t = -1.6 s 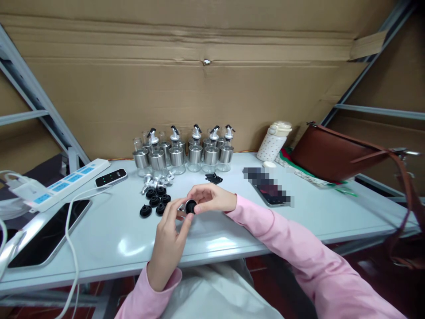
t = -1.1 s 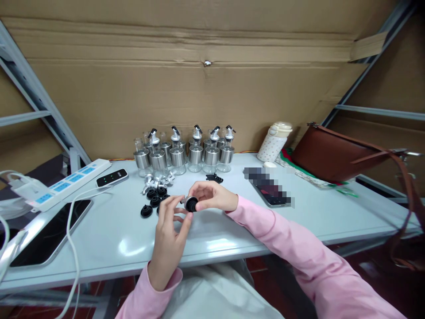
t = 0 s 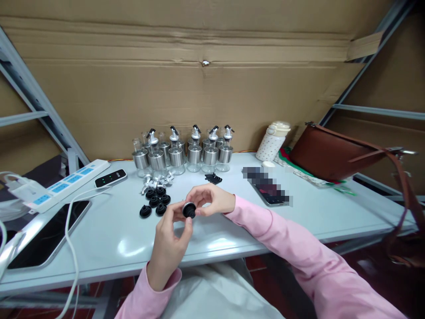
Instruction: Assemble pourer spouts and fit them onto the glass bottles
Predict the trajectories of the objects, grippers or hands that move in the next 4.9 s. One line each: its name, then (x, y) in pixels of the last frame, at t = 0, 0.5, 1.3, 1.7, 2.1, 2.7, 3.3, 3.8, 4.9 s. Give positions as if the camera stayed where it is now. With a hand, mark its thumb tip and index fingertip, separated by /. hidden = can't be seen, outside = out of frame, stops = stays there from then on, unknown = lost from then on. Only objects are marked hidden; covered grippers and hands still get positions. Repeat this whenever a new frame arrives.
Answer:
silver pourer spout: hidden hidden (185, 203) (189, 206) (187, 207) (191, 212) (195, 213) stops
black ribbed stopper: (189, 211) (189, 215) (189, 210) (190, 215) (184, 215) (185, 218) (188, 219) stops
black flip lever: hidden hidden hidden hidden (222, 183) (205, 204) (203, 207) (200, 206) (203, 204)
left hand: (189, 217)/(189, 206) (188, 223)/(188, 215) (188, 216)/(186, 202) (190, 218)/(192, 208) (189, 216)/(182, 203) (189, 219)/(184, 195) (195, 221)/(189, 198) (193, 225)/(189, 208) (194, 222)/(186, 199)
right hand: (195, 216)/(188, 205) (196, 222)/(190, 211) (193, 216)/(192, 203) (222, 171)/(224, 172) (223, 181)/(225, 180) (199, 200)/(198, 197) (208, 213)/(198, 202) (204, 214)/(196, 203) (202, 199)/(196, 198)

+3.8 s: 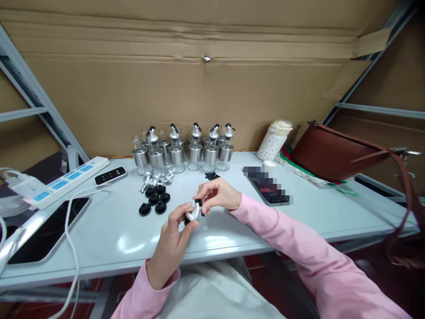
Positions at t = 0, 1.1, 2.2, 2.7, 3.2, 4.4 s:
left hand: (192, 223)/(188, 206) (194, 221)/(185, 197) (193, 226)/(197, 206) (193, 227)/(195, 209) (194, 218)/(185, 194) (193, 224)/(190, 199)
right hand: (204, 213)/(196, 201) (202, 198)/(196, 196) (207, 219)/(196, 203) (207, 218)/(193, 203) (202, 208)/(190, 195) (208, 216)/(194, 202)

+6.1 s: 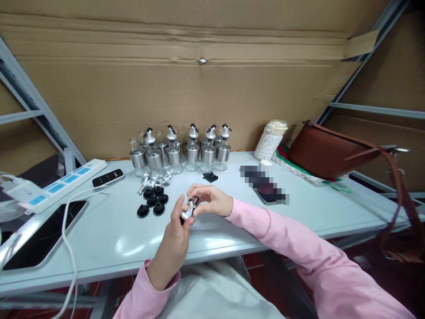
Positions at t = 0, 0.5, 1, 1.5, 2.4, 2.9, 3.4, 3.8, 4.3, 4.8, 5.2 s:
silver pourer spout: (188, 210) (195, 200) hidden hidden hidden (199, 168) (204, 172) (203, 178) (200, 180) (197, 182) (188, 177)
black ribbed stopper: (183, 218) (189, 205) hidden hidden hidden (194, 179) (198, 181) (195, 186) (192, 190) (191, 191) (182, 186)
black flip lever: (195, 203) (202, 193) hidden hidden hidden hidden (215, 163) (214, 168) hidden hidden hidden
glass bottle with steel sleeve: (138, 159) (138, 159) (138, 159) (134, 164) (198, 213) (196, 212) (198, 212) (198, 215) (197, 214) (197, 215) (188, 210)
left hand: (188, 219)/(181, 197) (189, 217)/(174, 195) (196, 221)/(194, 199) (198, 223)/(200, 205) (187, 211)/(194, 210) (184, 211)/(194, 209) (185, 212)/(192, 210) (186, 211)/(192, 210) (186, 212)/(192, 211) (186, 212)/(193, 210) (175, 210)/(189, 206)
right hand: (194, 218)/(190, 204) (204, 192)/(201, 191) (131, 161)/(134, 147) (127, 149)/(128, 142) (195, 161)/(201, 151) (188, 147)/(193, 161) (183, 129)/(188, 136) (174, 134)/(198, 152) (170, 152)/(193, 163) (160, 171)/(189, 168) (160, 131)/(183, 153)

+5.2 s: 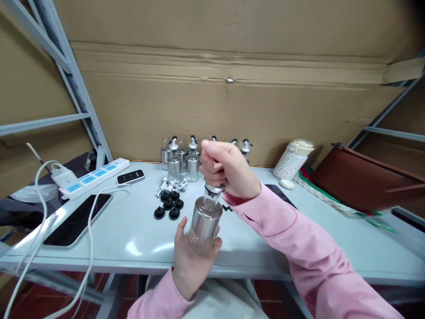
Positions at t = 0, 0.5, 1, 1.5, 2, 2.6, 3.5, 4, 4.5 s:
silver pourer spout: (214, 186) hidden hidden hidden (162, 141) stops
glass bottle with steel sleeve: (206, 219) (146, 160) (155, 164) (161, 166) (162, 163) stops
silver pourer spout: hidden hidden hidden hidden hidden (182, 185) (206, 218) (210, 214) (207, 219)
left hand: (191, 217)/(205, 215) (200, 217)/(208, 220) (199, 217)/(207, 220) (201, 218)/(206, 221) (205, 221)/(205, 221) (202, 219)/(204, 219) (206, 218)/(205, 216) (203, 215)/(213, 216) (204, 219)/(208, 220)
right hand: (200, 142)/(214, 164) (113, 105)/(138, 123) unknown

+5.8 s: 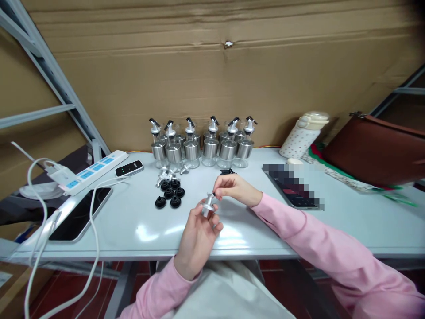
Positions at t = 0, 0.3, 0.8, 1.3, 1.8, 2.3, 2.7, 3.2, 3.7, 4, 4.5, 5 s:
silver pourer spout: (209, 205) (210, 204) (200, 175) (180, 190) (222, 194) (219, 201) (217, 188) (213, 194) (215, 201) (217, 201) (216, 207) (215, 209)
black ribbed stopper: (180, 192) (180, 192) (180, 192) (191, 193) (206, 194) (213, 207) (208, 203) (206, 203) (206, 205) (208, 204) (208, 207) (209, 211)
left hand: (205, 204)/(208, 203) (205, 203)/(208, 202) (201, 204)/(206, 203) (200, 204)/(205, 204) (206, 206)/(205, 198) (209, 205)/(205, 192) (203, 204)/(206, 197) (200, 203)/(206, 197) (198, 202)/(208, 197) (201, 203)/(208, 195) (202, 204)/(197, 188) (204, 209)/(196, 199)
right hand: (214, 194)/(216, 194) (217, 192)/(207, 196) (203, 164)/(201, 172) (177, 175)/(177, 183) (220, 178)/(217, 189) (219, 186)/(218, 195) (225, 179)/(216, 182) (222, 191)/(215, 189) (224, 201)/(218, 194) (226, 200)/(222, 194) (227, 209)/(223, 201) (228, 212)/(222, 203)

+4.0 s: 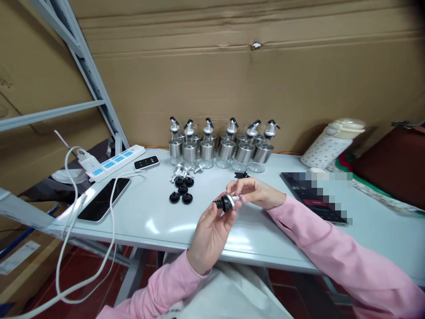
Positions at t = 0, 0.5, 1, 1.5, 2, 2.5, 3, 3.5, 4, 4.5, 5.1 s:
silver pourer spout: (232, 202) (232, 207) (231, 209) (233, 208) (232, 210) (223, 198) (222, 199) (222, 200) (222, 201) (221, 204) (222, 206)
black ribbed stopper: (222, 204) (222, 207) (223, 211) (225, 208) (224, 210) (217, 201) (219, 204) (219, 206) (219, 207) (220, 211) (221, 212)
left hand: (216, 202)/(224, 194) (219, 203)/(213, 187) (220, 207)/(211, 197) (221, 208)/(212, 193) (221, 208)/(209, 204) (218, 204)/(215, 195) (220, 207)/(220, 193) (222, 209)/(218, 191) (224, 211)/(218, 191) (223, 213)/(216, 192) (224, 214)/(221, 194)
right hand: (243, 202)/(238, 196) (243, 211)/(239, 202) (243, 214)/(238, 204) (243, 211)/(238, 202) (240, 214)/(235, 205) (221, 204)/(219, 196) (222, 206)/(224, 199) (222, 209)/(221, 200) (222, 210)/(218, 200) (225, 216)/(221, 205) (229, 219)/(228, 208)

